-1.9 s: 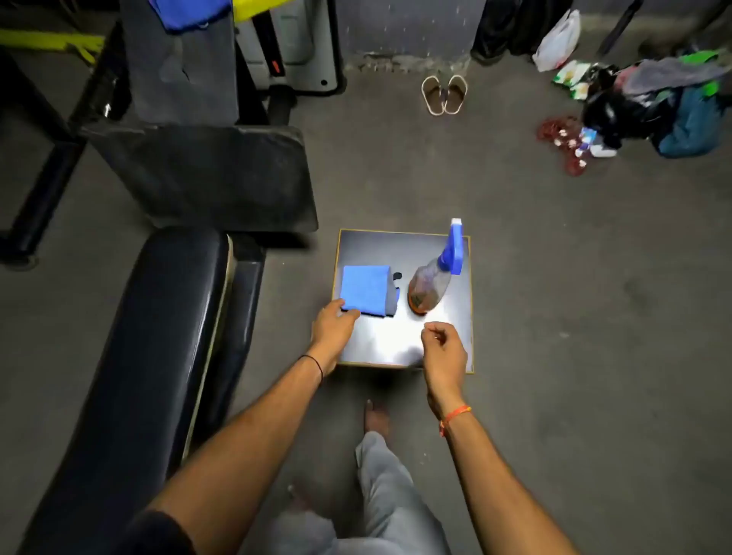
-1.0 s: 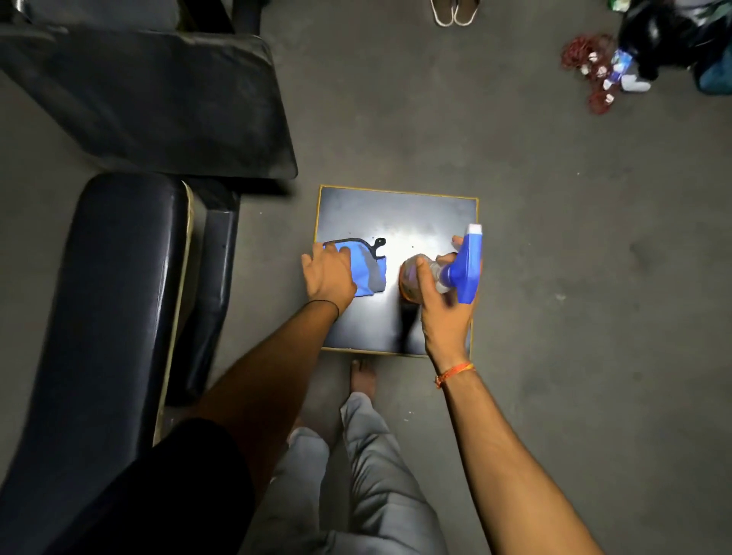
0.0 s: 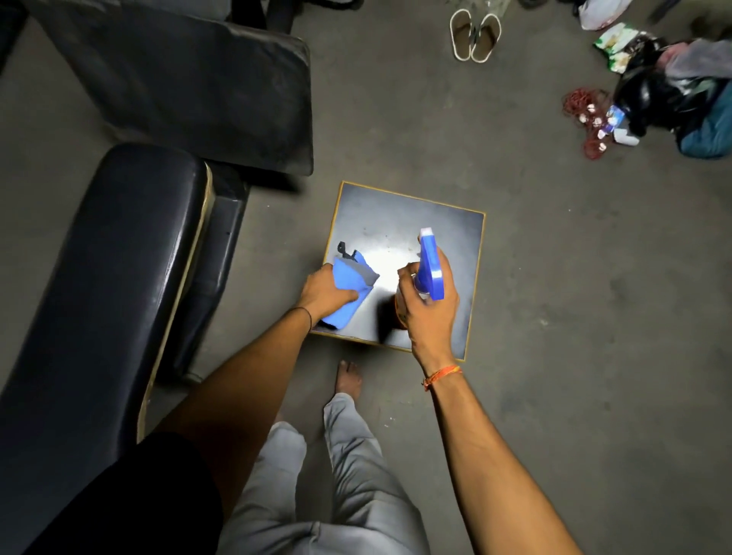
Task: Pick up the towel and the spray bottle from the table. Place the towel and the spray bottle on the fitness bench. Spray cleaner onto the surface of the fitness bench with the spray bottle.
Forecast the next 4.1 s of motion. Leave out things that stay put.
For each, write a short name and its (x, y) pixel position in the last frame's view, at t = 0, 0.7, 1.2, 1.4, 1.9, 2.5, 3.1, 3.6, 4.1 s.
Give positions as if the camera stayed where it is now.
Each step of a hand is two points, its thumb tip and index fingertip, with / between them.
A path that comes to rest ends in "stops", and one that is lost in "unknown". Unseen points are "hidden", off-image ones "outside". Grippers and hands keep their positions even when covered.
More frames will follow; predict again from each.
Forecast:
blue towel: (348, 288) (105, 416) (3, 466) (2, 461) (30, 424) (65, 382) stops
clear spray bottle with blue trigger: (420, 286) (148, 364) outside outside outside outside outside outside outside
left hand: (355, 293)/(340, 274) (108, 410)/(96, 404) outside outside (17, 435)/(20, 436) (54, 388)/(40, 401) (60, 501)/(23, 513) outside outside
right hand: (406, 271)/(419, 245) (131, 374)/(119, 346) outside outside outside outside outside outside outside

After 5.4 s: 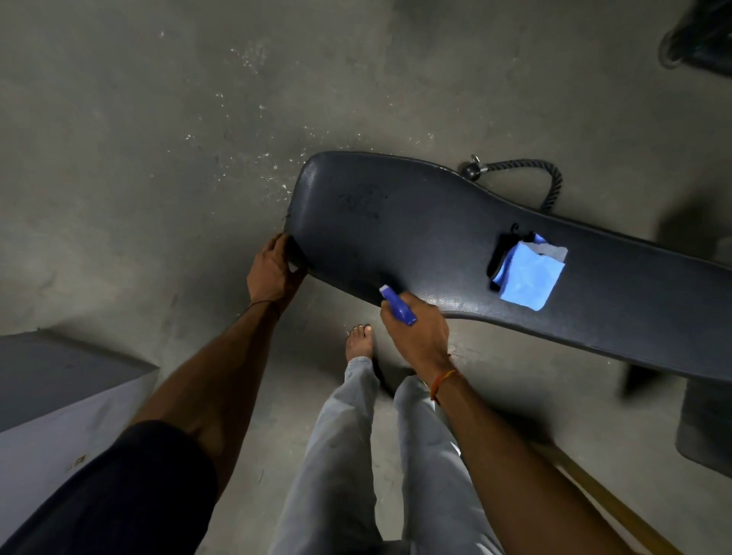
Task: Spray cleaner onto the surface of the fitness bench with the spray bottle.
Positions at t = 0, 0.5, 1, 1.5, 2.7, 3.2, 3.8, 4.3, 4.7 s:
clear spray bottle with blue trigger: (414, 332) (389, 298) (434, 303) (461, 351) (475, 378) (526, 337) (701, 315) (675, 306) (669, 303)
left hand: (310, 267)/(294, 241) (298, 261)/(273, 231) (330, 269)/(314, 216) (334, 268)/(316, 218) (346, 266)/(328, 225) (396, 274)/(389, 236) (504, 289)/(501, 253) (513, 287)/(503, 255) (511, 284)/(502, 251)
right hand: (382, 302)/(391, 317) (355, 271)/(366, 287) (421, 249)/(422, 263) (437, 305)/(442, 319) (452, 333)/(460, 346) (514, 304)/(522, 314) outside (671, 309)/(692, 301) (659, 306)/(678, 303)

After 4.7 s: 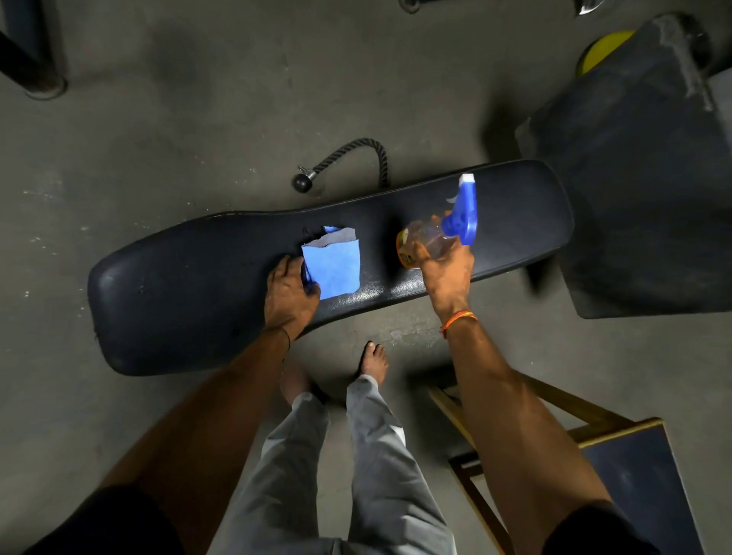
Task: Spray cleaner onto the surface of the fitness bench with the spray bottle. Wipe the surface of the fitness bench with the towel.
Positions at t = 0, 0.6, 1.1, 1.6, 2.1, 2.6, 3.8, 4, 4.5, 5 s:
blue towel: (332, 263) (332, 263) (332, 263) (332, 263) (328, 259) (268, 279) (259, 262) (256, 262) (269, 278) (259, 278)
clear spray bottle with blue trigger: (435, 231) (441, 231) (449, 235) stops
left hand: (315, 284)/(297, 261) (306, 285)/(287, 257) (297, 287)/(278, 260) (258, 315)/(239, 283) (198, 349)/(164, 309) (176, 308)/(147, 282) (180, 297)/(147, 273) stops
right hand: (413, 244)/(433, 230) (420, 246)/(451, 227) (420, 271)/(455, 251) (341, 289)/(342, 274) (302, 277)/(313, 247) (250, 290)/(258, 262) (270, 252)/(265, 233) (264, 249)/(253, 234) (270, 267)/(274, 242) (244, 297)/(247, 262)

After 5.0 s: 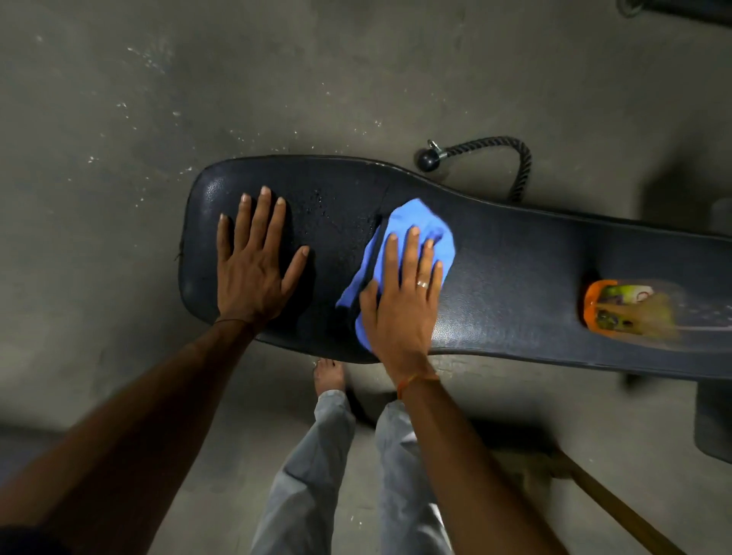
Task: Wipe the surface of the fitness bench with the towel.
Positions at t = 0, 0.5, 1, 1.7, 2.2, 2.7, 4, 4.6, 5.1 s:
blue towel: (400, 263) (392, 235) (378, 216) (351, 270) (346, 282) (334, 265) (327, 276) (299, 245) (289, 255)
left hand: (300, 249)/(274, 202) (300, 249)/(273, 202) (271, 251)/(248, 206) (269, 252)/(247, 207) (259, 249)/(234, 209) (244, 256)/(215, 217) (231, 267)/(210, 227) (218, 272)/(200, 235) (216, 272)/(200, 235)
right hand: (377, 282)/(400, 240) (364, 247)/(385, 207) (351, 227)/(366, 187) (325, 289)/(329, 245) (320, 311)/(319, 268) (317, 297)/(305, 249) (298, 292)/(300, 248) (274, 264)/(266, 220) (263, 275)/(255, 230)

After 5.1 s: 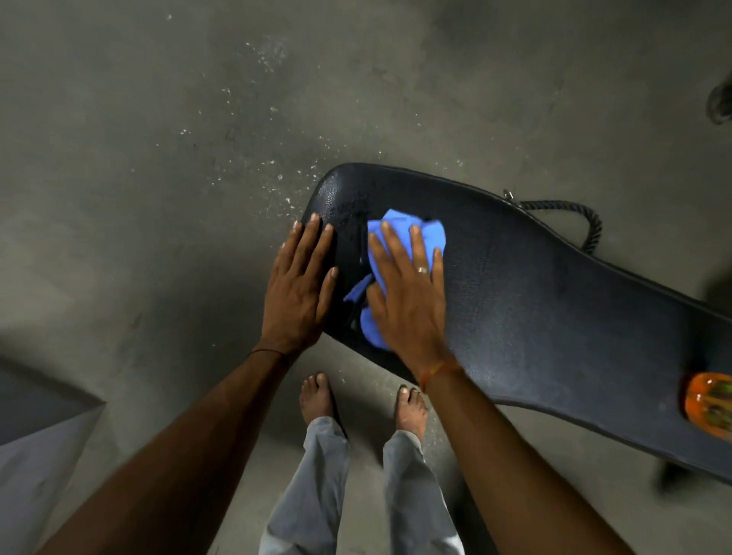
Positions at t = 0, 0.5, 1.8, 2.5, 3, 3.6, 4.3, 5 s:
blue towel: (400, 269) (373, 277) (373, 285) (361, 196) (341, 209) (371, 196) (413, 229) (405, 303)
left hand: (331, 268)/(324, 228) (302, 261)/(290, 230) (405, 295)/(381, 246) (369, 182)/(354, 152) (346, 195)/(329, 165) (379, 177)/(360, 147) (429, 232)/(424, 190) (419, 316)/(420, 268)
right hand: (376, 282)/(378, 237) (348, 289)/(348, 244) (466, 274)/(482, 235) (467, 273)/(482, 234) (467, 274)/(482, 235) (476, 272)/(486, 234) (489, 274)/(500, 238) (491, 279)/(502, 242)

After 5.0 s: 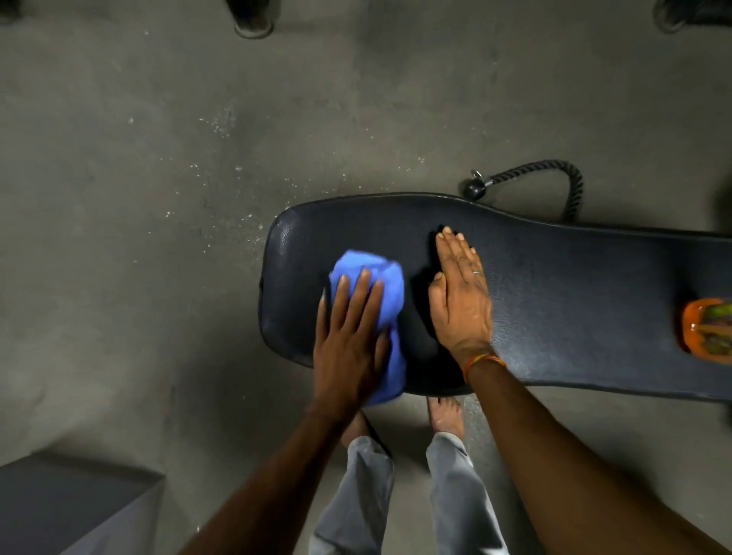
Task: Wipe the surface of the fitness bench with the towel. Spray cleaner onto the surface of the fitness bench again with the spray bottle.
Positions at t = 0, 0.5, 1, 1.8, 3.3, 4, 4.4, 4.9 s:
blue towel: (368, 320) (312, 241) (332, 245) (399, 268) (446, 261) (424, 299) stops
clear spray bottle with blue trigger: (710, 330) (710, 330) (710, 330) (710, 330) (710, 330) (710, 330) (710, 330) outside
left hand: (385, 328)/(373, 284) (313, 229)/(295, 208) (343, 230)/(321, 201) (428, 263)/(413, 224) (469, 262)/(467, 221) (539, 345)/(538, 298) (657, 376)/(667, 332) (622, 364)/(619, 323)
right hand: (442, 275)/(443, 236) (440, 274)/(443, 237) (449, 274)/(448, 234) (479, 292)/(493, 254) (507, 303)/(505, 264) (610, 324)/(598, 305) outside outside

